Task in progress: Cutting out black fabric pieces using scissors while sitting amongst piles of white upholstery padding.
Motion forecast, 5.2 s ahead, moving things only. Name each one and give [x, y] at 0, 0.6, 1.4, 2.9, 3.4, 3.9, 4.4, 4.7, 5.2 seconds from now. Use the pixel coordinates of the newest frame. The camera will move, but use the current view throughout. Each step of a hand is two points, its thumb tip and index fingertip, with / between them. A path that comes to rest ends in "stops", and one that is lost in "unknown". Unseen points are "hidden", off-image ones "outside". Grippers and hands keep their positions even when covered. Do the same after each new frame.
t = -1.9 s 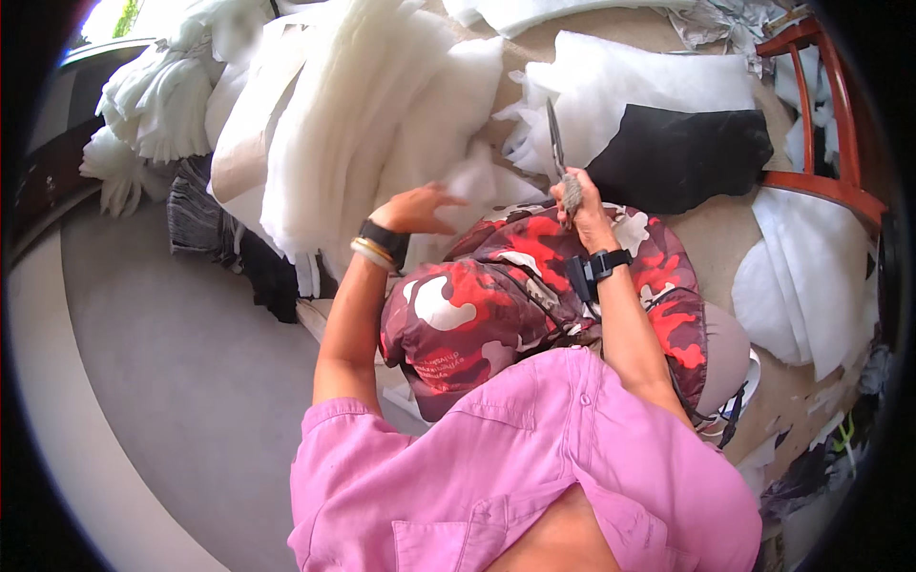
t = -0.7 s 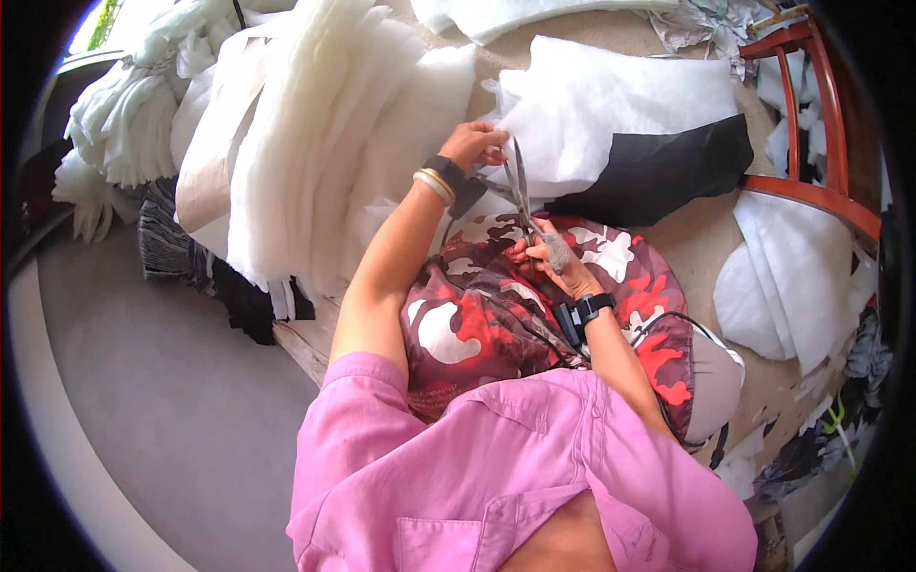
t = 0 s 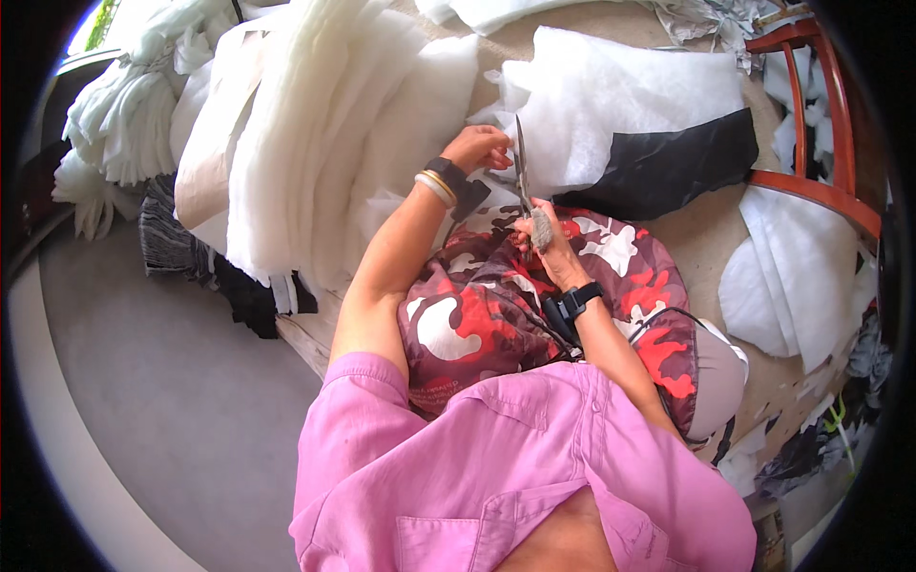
metal scissors with wrapped handle: [525, 189] [527, 188] [530, 189] [716, 222] [689, 234] stops
black fabric piece: [666, 167] [666, 167] [666, 167] [666, 167] [666, 167] [666, 167] [666, 167] [666, 167] [715, 163]
trimmed white padding piece: [584, 114] [583, 114] [584, 115] [595, 109] [584, 103] [577, 98] [612, 100] [639, 83] [619, 96]
left hand: [511, 140]/[506, 145] [512, 134]/[506, 139] [499, 136]/[494, 138] [532, 153]/[526, 147] [500, 137]/[498, 124] [502, 129]/[502, 113] [536, 85]/[550, 84] [596, 63]/[599, 57] [593, 93]/[592, 81]
right hand: [520, 222]/[526, 201] [524, 222]/[531, 199] [529, 218]/[530, 198] [700, 243]/[714, 225] [665, 261]/[680, 248] [666, 294]/[677, 279] [670, 200]/[675, 187] [700, 192]/[698, 183] [670, 169]/[685, 155]

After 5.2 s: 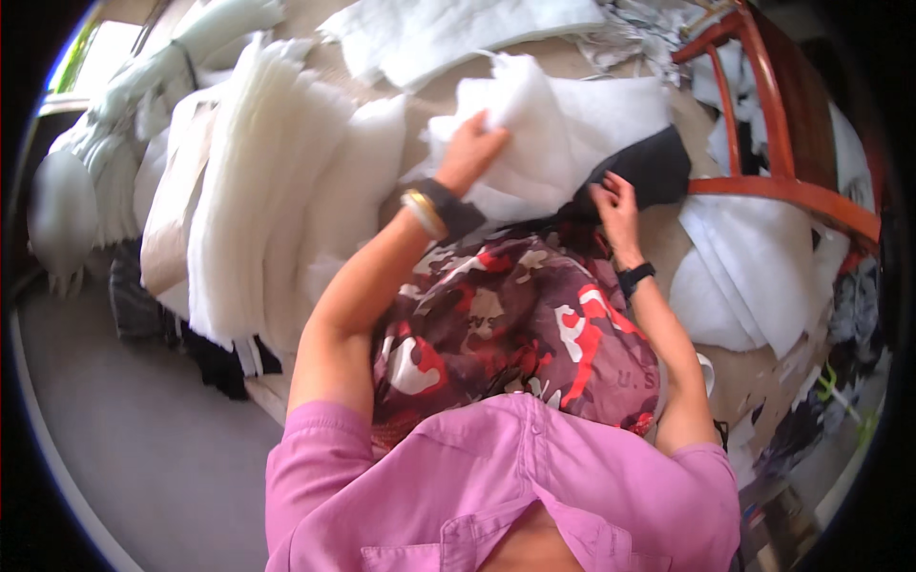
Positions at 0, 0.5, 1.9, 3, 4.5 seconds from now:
black fabric piece: [630, 174] [650, 192] [541, 172] [600, 233] [611, 249]
trimmed white padding piece: [518, 132] [858, 207] [788, 253] [752, 246] [752, 246]
left hand: [503, 134]/[504, 124] [555, 131]/[593, 101] [449, 202]/[443, 167] [515, 268]/[525, 269] [604, 285]/[621, 280]

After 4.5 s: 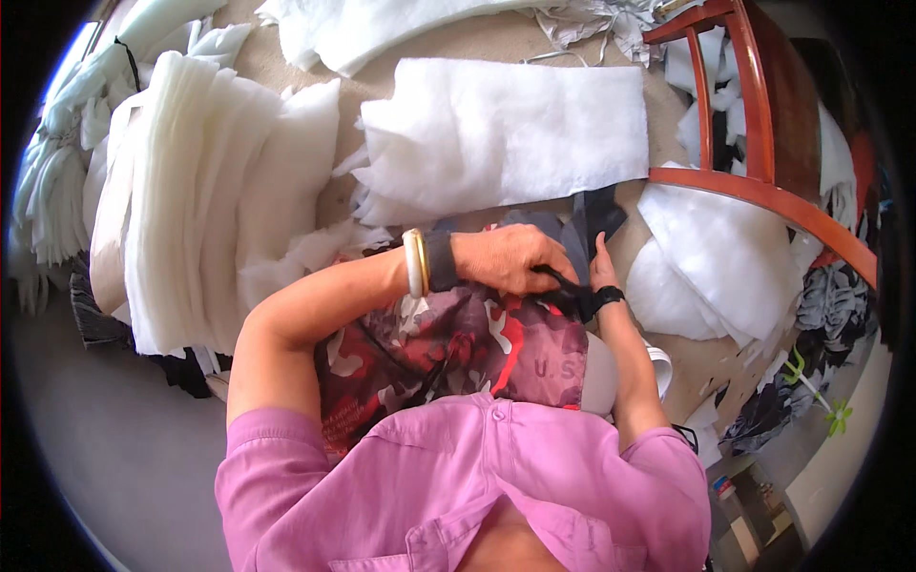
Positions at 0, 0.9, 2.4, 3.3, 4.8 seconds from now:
black fabric piece: [565, 240] [504, 145] [503, 140] [466, 150] [466, 150]
rectangular white padding sheet: [501, 136] [501, 136] [501, 136] [460, 140] [483, 137]
left hand: [550, 291]/[570, 285] [411, 146]/[402, 134] [385, 140]/[381, 134] [354, 106]/[337, 92] [352, 120]/[349, 110]
right hand: [594, 233]/[574, 236] [639, 144]/[635, 142] [634, 161]/[643, 163] [586, 113]/[582, 103] [338, 436]/[335, 439]

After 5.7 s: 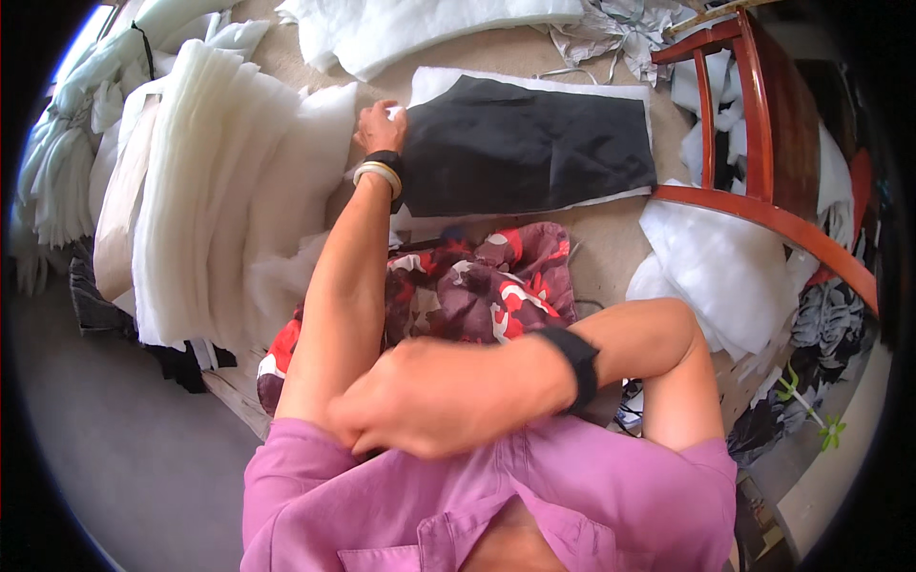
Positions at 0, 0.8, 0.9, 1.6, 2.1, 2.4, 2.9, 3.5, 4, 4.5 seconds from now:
metal scissors with wrapped handle: [568, 251] [568, 251] [568, 251] [568, 251] [568, 251] [568, 251] hidden hidden hidden [571, 159]
black fabric piece: [524, 146] [514, 147] [514, 148] [517, 148] [536, 130] [545, 131] [540, 124] stops
left hand: [398, 113]/[386, 107] [411, 123]/[403, 116] [413, 123]/[405, 117] [407, 134]/[382, 128] [416, 156]/[409, 146] [428, 170]/[413, 158] [448, 157]/[435, 141] [441, 189]/[455, 160] [487, 235]/[491, 231] [506, 186]/[502, 177]
right hand: [374, 396]/[367, 392] [631, 175]/[631, 184] [631, 175]/[631, 185] [611, 178]/[603, 192] [634, 157]/[623, 163] [625, 169]/[637, 167] [505, 146]/[505, 144] [565, 234]/[563, 232] [559, 271]/[562, 271] [573, 182]/[577, 165]

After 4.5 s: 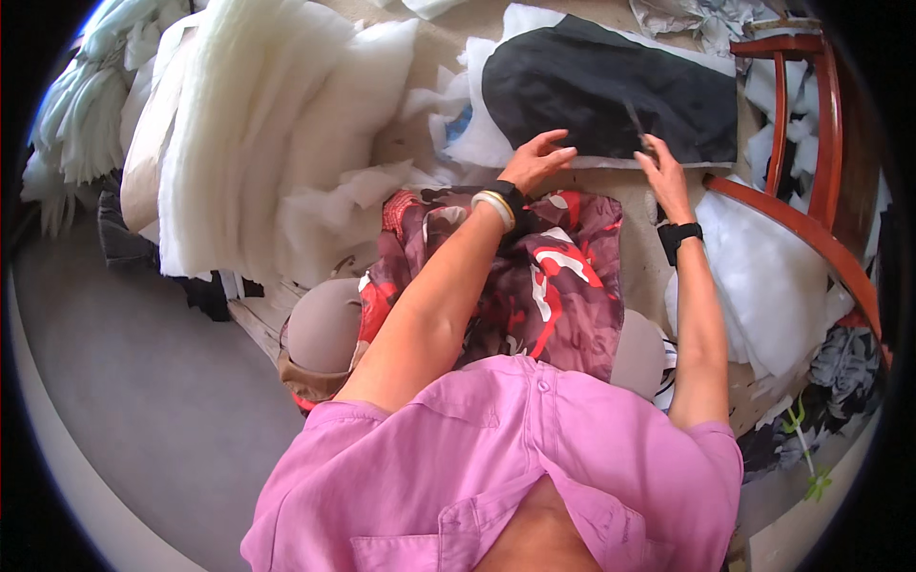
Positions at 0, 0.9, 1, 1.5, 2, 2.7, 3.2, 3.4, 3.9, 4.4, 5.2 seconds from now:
metal scissors with wrapped handle: [641, 134] [556, 176] [548, 178] [563, 212] [565, 210] [554, 179] [550, 179] [552, 178] [543, 167] [546, 176] [538, 162]
left hand: [570, 150]/[567, 139] [537, 140]/[541, 145] [534, 145]/[536, 151] [507, 157]/[503, 166] [519, 139]/[499, 132] [521, 139]/[513, 137] [516, 134]/[515, 135] [517, 139]/[520, 140] [523, 140]/[524, 142] [496, 124]/[485, 112] [503, 131]/[497, 116]
right hand: [640, 159]/[646, 142] [600, 201]/[571, 181] [587, 207]/[571, 188] [581, 250]/[571, 220] [583, 254]/[572, 219] [563, 218]/[563, 194] [562, 217]/[563, 197] [565, 216]/[560, 196] [551, 197]/[555, 176] [559, 211]/[553, 187] [541, 190]/[547, 171]

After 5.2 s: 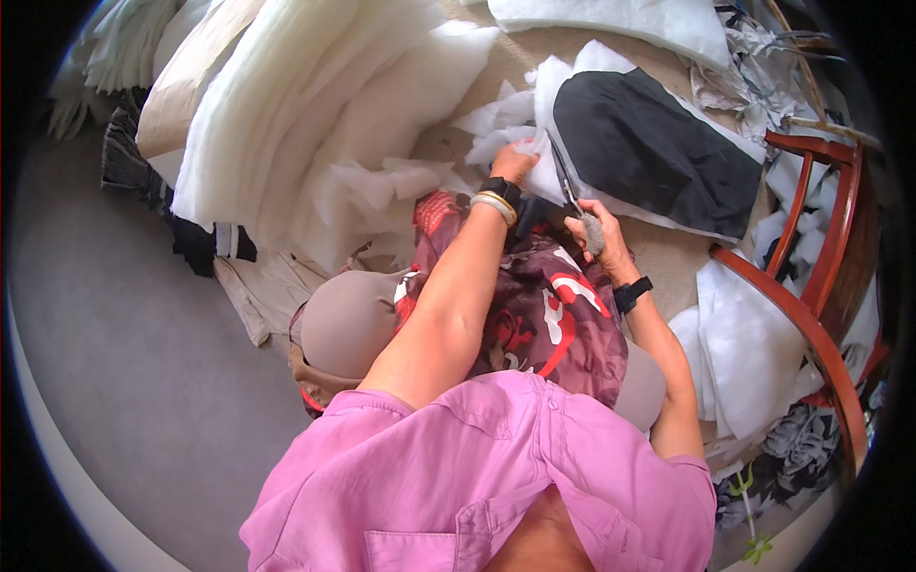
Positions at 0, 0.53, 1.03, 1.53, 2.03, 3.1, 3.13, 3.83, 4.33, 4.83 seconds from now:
metal scissors with wrapped handle: [571, 196] [564, 203] [564, 198] [572, 208] [576, 234] [564, 195] [565, 196] [556, 186] [563, 218] [671, 282]
black fabric piece: [655, 150] [655, 150] [655, 150] [655, 150] [655, 150] [655, 150] [655, 150] [655, 150] [648, 166] [651, 175]
rectangular white padding sheet: [644, 149] [640, 145] [646, 148] [645, 147] [642, 149] [644, 150] [644, 150] [643, 153] [629, 163] [621, 170]
left hand: [539, 157]/[536, 141] [519, 144]/[525, 131] [522, 154]/[528, 139] [536, 137]/[523, 133] [536, 156]/[530, 138] [541, 174]/[547, 157] [541, 174]/[546, 157] [539, 168]/[531, 151] [505, 151]/[499, 142] [498, 132]/[478, 130]
right hand: [569, 222]/[574, 206] [581, 243]/[573, 226] [568, 232]/[561, 208] [576, 239]/[570, 213] [589, 267]/[581, 244] [561, 217]/[566, 205] [560, 219]/[565, 205] [555, 209]/[556, 196] [578, 255]/[576, 231] [645, 292]/[667, 286]

